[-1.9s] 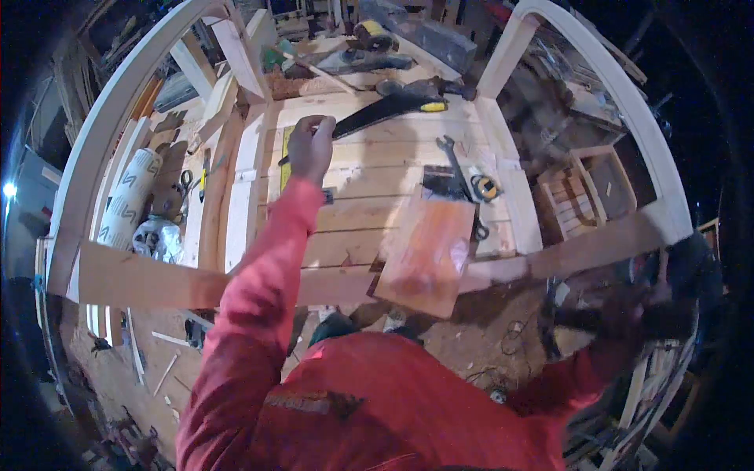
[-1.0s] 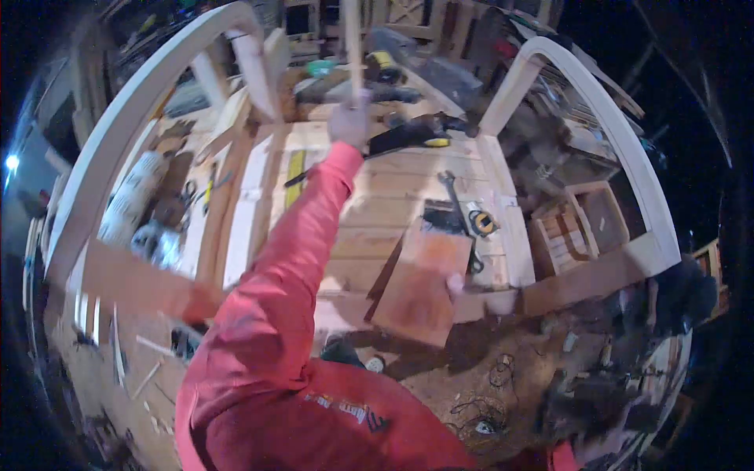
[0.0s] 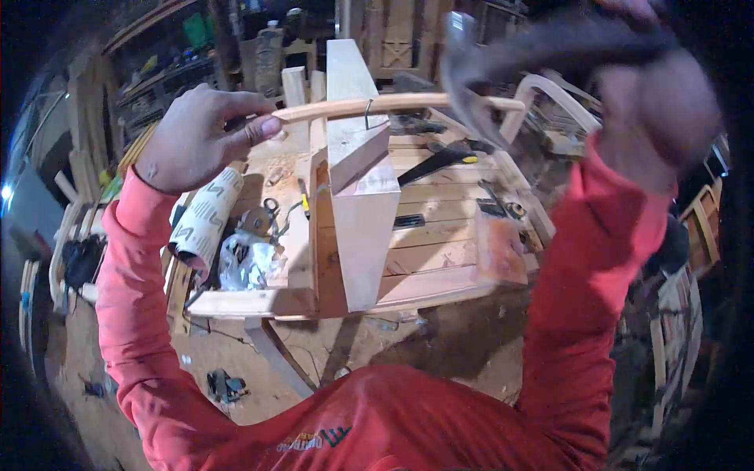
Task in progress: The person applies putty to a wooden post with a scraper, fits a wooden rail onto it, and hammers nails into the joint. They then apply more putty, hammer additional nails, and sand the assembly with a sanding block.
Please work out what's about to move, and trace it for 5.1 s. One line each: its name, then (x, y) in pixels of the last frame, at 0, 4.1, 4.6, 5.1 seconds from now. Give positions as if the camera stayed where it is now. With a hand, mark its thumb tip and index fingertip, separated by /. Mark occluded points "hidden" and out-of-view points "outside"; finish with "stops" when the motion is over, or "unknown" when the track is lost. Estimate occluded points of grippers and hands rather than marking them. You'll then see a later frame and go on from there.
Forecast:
claw hammer: (554, 53) hidden hidden (497, 142)
thin wooden stick: (383, 104) hidden (465, 260) (465, 260)

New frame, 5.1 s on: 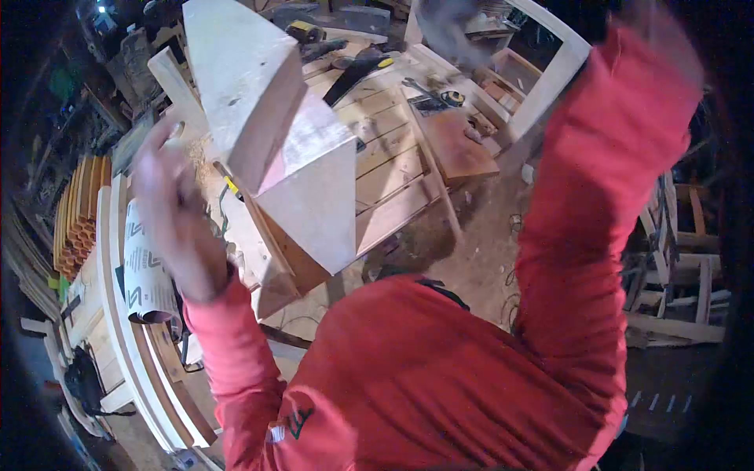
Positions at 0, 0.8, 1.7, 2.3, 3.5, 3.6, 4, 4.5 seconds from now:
claw hammer: (459, 26) (611, 195) (585, 214) (617, 179) (494, 119) (511, 85) outside outside
steel nail: hidden hidden (546, 211) (527, 197) (458, 268) (432, 234) (225, 18) (236, 19)
left hand: (147, 169)/(166, 126) (526, 260)/(511, 253) (546, 202)/(545, 187) (523, 194)/(524, 186) (444, 286)/(434, 277) (322, 252)/(306, 225) (237, 26)/(241, 47) (241, 26)/(252, 41)

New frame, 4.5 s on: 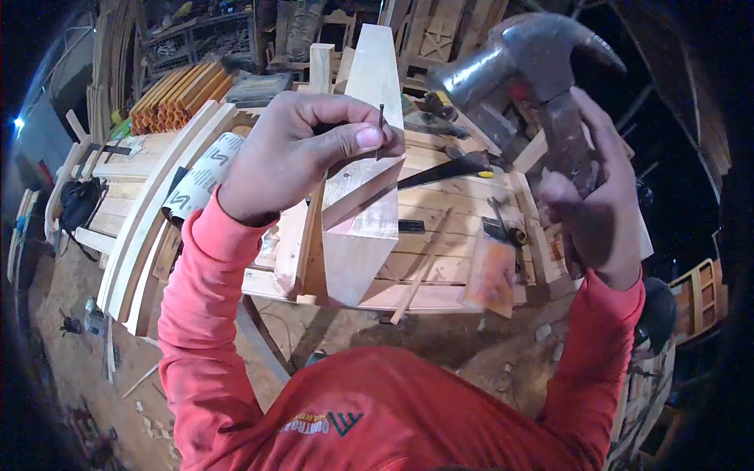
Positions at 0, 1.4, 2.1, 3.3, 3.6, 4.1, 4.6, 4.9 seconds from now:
claw hammer: (563, 124) (495, 38) (647, 37) (608, 35) (627, 42) (652, 103) (549, 34) (657, 108)
steel nail: (381, 130) (380, 147) stops
left hand: (381, 137)/(383, 143) (359, 106)/(391, 114) (355, 102)/(387, 114) (354, 101)/(395, 105) (352, 106)/(394, 111) stops
right hand: (542, 178)/(562, 95) (538, 96)/(517, 11) (611, 40)/(619, 20) (579, 98)/(588, 24) (569, 85)/(573, 8) (641, 43)/(618, 4) (583, 85)/(577, 17) (661, 59)/(634, 14)

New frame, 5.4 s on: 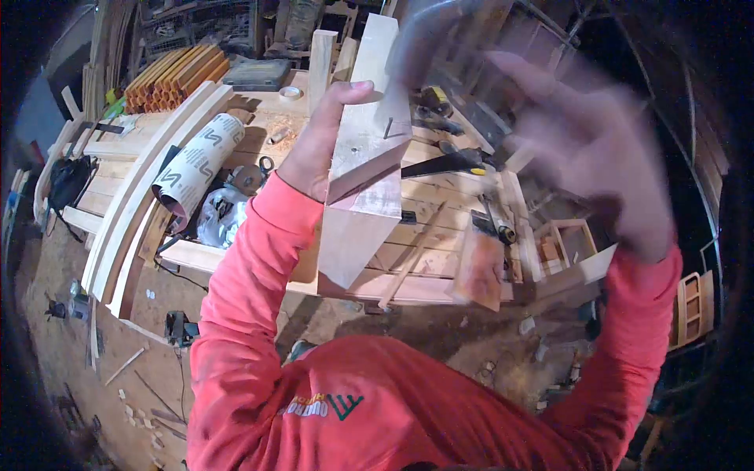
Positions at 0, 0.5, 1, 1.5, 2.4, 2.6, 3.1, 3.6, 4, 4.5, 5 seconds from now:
claw hammer: (495, 24) (511, 58) (541, 173) (443, 85) (426, 84) (422, 55) (452, 99) (415, 103) (426, 81) (493, 93) (524, 228)
left hand: (358, 79)/(395, 95) (361, 81)/(388, 98) (356, 75)/(397, 98) (419, 171)/(429, 40) (455, 147)/(387, 82) (486, 23)/(418, 23) (457, 256)/(363, 129) (412, 168)/(347, 183) (434, 158)/(358, 109) (644, 94)/(510, 48) (318, 84)/(356, 108)
right hand: (559, 116)/(539, 48) (554, 111)/(541, 45) (523, 196)/(547, 152) (478, 25)/(499, 11) (422, 24)/(436, 24) (407, 39)/(418, 34) (444, 9)/(460, 15) (409, 34)/(420, 37) (420, 20)/(427, 22) (504, 32)/(516, 38) (467, 246)/(496, 215)

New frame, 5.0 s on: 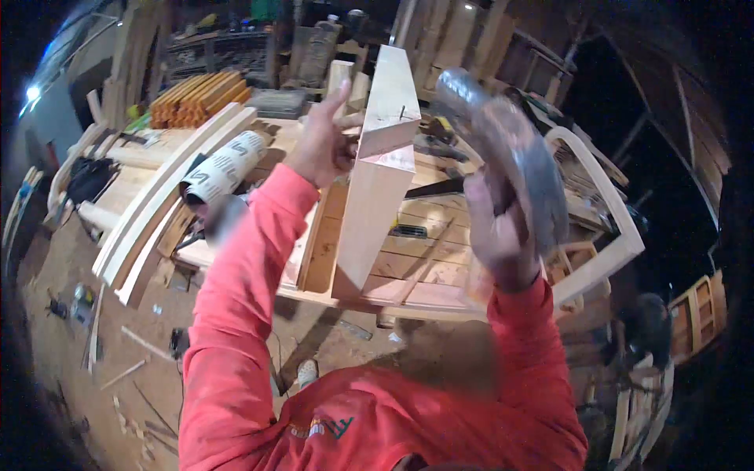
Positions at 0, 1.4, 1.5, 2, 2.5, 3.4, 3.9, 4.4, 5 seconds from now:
claw hammer: (507, 159) (536, 75) (467, 61) (493, 55) (501, 45) (459, 67) (560, 161) (599, 217) (622, 244)
thin wooden stick: (424, 261) (424, 261) (424, 261) (424, 261) (424, 261) (424, 261) (424, 261) (424, 261) (500, 204)
left hand: (347, 85)/(374, 110) (376, 79)/(402, 94) (374, 79)/(400, 94) (376, 79)/(403, 91) (370, 90)/(386, 102) (407, 28)/(410, 54) unknown
right hand: (467, 182)/(483, 149) (501, 51)/(497, 28) (477, 80)/(476, 66) (495, 66)/(493, 55) (513, 100)/(510, 75) (499, 83)/(493, 52) unknown

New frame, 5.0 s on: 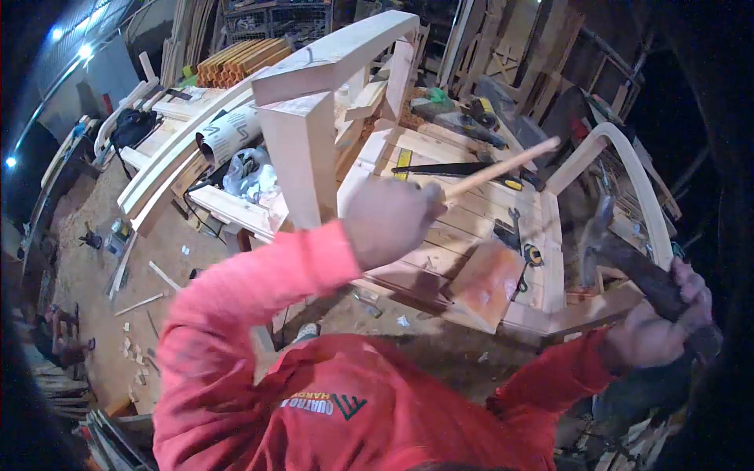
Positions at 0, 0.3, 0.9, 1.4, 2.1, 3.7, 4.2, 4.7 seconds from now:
claw hammer: (642, 273) (639, 89) outside outside outside hidden hidden hidden
thin wooden stick: (477, 179) (355, 18) (378, 59) (399, 64) (381, 47) stops
left hand: (421, 207)/(420, 205) (267, 36)/(276, 30) (276, 44)/(281, 40) (283, 43)/(292, 38) (232, 45)/(248, 39) (287, 41)/(305, 51) unknown

